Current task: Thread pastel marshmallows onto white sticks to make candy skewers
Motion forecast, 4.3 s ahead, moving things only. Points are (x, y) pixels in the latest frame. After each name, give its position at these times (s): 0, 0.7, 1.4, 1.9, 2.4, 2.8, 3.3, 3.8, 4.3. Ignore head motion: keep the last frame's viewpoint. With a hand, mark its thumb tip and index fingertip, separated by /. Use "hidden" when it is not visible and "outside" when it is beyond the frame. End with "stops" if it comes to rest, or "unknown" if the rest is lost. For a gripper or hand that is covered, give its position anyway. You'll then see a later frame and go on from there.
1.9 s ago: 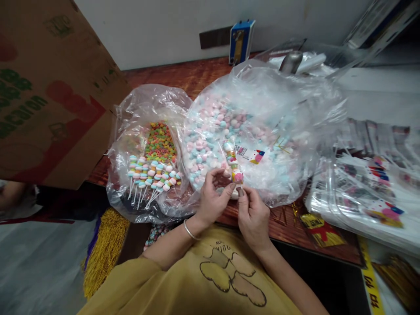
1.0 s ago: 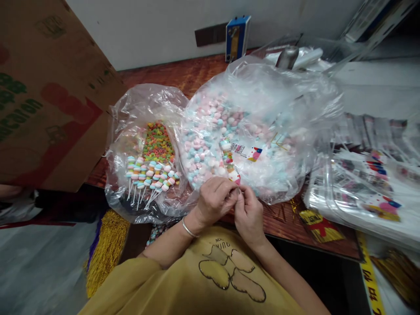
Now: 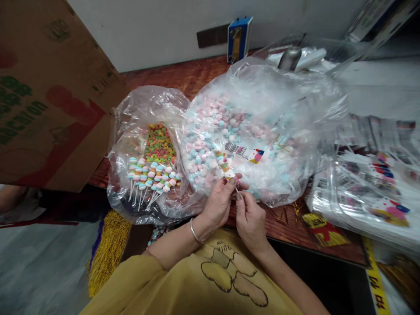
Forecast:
marshmallow skewer in printed clear wrapper: (225, 166) (230, 166) (228, 172) (229, 171) (231, 170) (228, 172) (229, 181) (231, 178) (234, 176)
left hand: (237, 179)/(241, 179) (236, 188)/(237, 189) (241, 194)/(239, 197) (243, 192)/(238, 192) (243, 194)/(239, 192) (241, 193)/(237, 186) (245, 203)/(244, 201) (242, 200)/(246, 198) (244, 198)/(247, 200)
right hand: (239, 197)/(232, 197) (242, 197)/(236, 197) (244, 198)/(253, 179) (242, 203)/(240, 187) (242, 205)/(245, 188) (242, 211)/(240, 194) (249, 215)/(242, 216) (246, 212)/(240, 213) (247, 207)/(241, 214)

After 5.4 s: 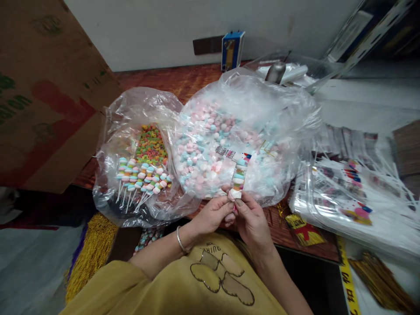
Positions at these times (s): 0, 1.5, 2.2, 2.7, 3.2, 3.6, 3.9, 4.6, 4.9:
marshmallow skewer in printed clear wrapper: (239, 177) (220, 178) (219, 173) (210, 174) (219, 181) (217, 181) (220, 178) (229, 181) (210, 177)
left hand: (237, 202)/(235, 214) (229, 196)/(230, 191) (216, 190)/(229, 183) (224, 191)/(224, 195) (231, 199)/(236, 194) (234, 201)/(234, 194) (235, 197)/(231, 192) (239, 207)/(236, 209) (225, 202)/(221, 197)
right hand: (235, 198)/(227, 190) (228, 200)/(225, 201) (224, 202)/(221, 207) (224, 201)/(219, 203) (233, 199)/(228, 205) (234, 198)/(229, 207) (233, 204)/(230, 204) (232, 214)/(223, 219) (263, 231)/(258, 233)

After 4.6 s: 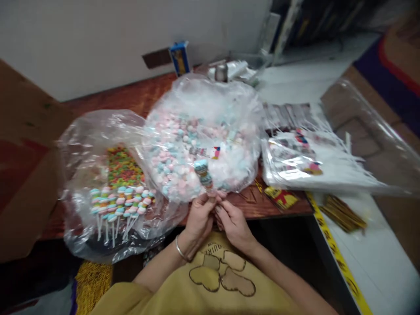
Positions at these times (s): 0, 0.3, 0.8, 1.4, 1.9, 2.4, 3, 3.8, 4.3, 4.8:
marshmallow skewer in printed clear wrapper: (205, 178) (186, 180) (191, 184) (215, 188) (228, 188) (221, 175) (221, 175) (208, 170) (220, 173) (218, 173)
gold twist tie: hidden hidden hidden (240, 201) (216, 196) (213, 194) (213, 194) (213, 191) stops
left hand: (219, 198)/(219, 201) (206, 198)/(203, 195) (202, 198)/(202, 199) (199, 195)/(206, 197) (210, 199)/(214, 193) (213, 191)/(214, 191) (215, 192)/(216, 190) (214, 194)/(212, 189) (210, 188)/(214, 184) (209, 188)/(215, 186)
right hand: (217, 207)/(211, 215) (250, 213)/(247, 216) (245, 193)/(245, 195) (242, 207)/(240, 208) (216, 199)/(216, 202) (219, 198)/(217, 196) (215, 194)/(215, 195) (219, 188)/(217, 194) (212, 196)/(213, 197) (213, 195)/(213, 192)

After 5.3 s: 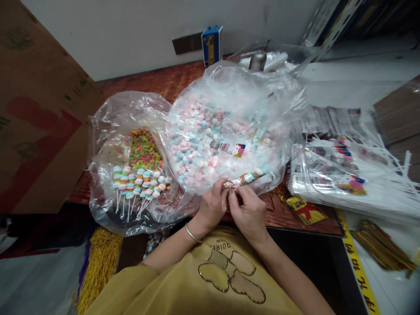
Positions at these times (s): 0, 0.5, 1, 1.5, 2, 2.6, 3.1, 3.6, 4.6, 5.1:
marshmallow skewer in printed clear wrapper: (246, 179) (246, 177) (247, 177) (245, 175) (227, 165) (227, 167) (220, 163) (222, 165) (243, 172) (249, 207)
left hand: (226, 190)/(227, 178) (226, 190)/(227, 179) (226, 190)/(228, 177) (227, 188)/(229, 184) (227, 189)/(223, 184) (228, 187)/(223, 185) (222, 188)/(216, 190) (225, 185)/(224, 182) (222, 186)/(229, 177) (232, 192)/(232, 193)
right hand: (234, 191)/(233, 200) (232, 187)/(234, 197) (233, 188)/(235, 197) (234, 188)/(239, 199) (235, 187)/(230, 186) (230, 190)/(227, 191) (230, 182)/(228, 186) (226, 189)/(225, 187) (226, 184)/(227, 189) (231, 195)/(233, 195)

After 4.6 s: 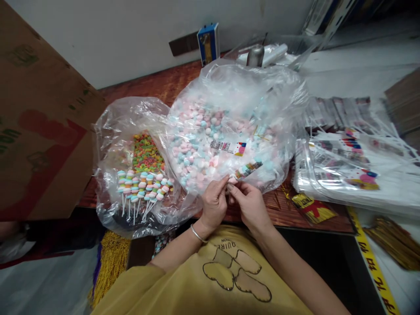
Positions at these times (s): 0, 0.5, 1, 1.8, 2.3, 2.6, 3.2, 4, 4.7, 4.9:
marshmallow skewer in printed clear wrapper: (245, 171) (252, 208) (234, 200) (202, 184) (79, 263) hidden hidden hidden hidden hidden
clear printed candy wrapper: (228, 147) (228, 147) (228, 147) (228, 147) (228, 147) (228, 147) (228, 146) (220, 157) (192, 178) (185, 179)
left hand: (224, 187)/(230, 177) (233, 192)/(234, 194) (233, 221)/(242, 234) (193, 204)/(208, 203) unknown
right hand: (227, 184)/(229, 189) (232, 196)/(235, 196) (243, 209)/(239, 213) (205, 195)/(209, 200) (117, 260)/(121, 262) (153, 261)/(155, 263) (239, 144)/(238, 146) (231, 152)/(226, 153) (198, 176)/(205, 183) (201, 169)/(201, 179)

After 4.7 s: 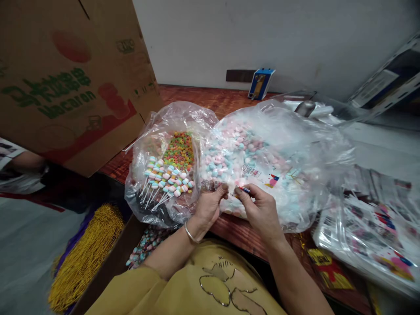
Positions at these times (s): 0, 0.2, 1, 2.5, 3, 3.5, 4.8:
clear printed candy wrapper: (224, 188) (217, 187) (215, 188) (217, 189) (171, 190) (118, 217) (185, 191)
bare pastel marshmallow skewer: hidden hidden hidden hidden hidden (175, 188) (212, 206)
left hand: (229, 184)/(222, 186) (214, 180)/(212, 186) (211, 184)/(209, 189) (221, 186)/(218, 190) (162, 187)/(166, 191) (106, 212)/(115, 216) (186, 187)/(185, 193)
right hand: (236, 189)/(236, 198) (243, 184)/(234, 193) (231, 196)/(235, 194) (228, 201)/(230, 200) (209, 201)/(207, 196) (158, 198)/(159, 203) (242, 231)/(229, 219)

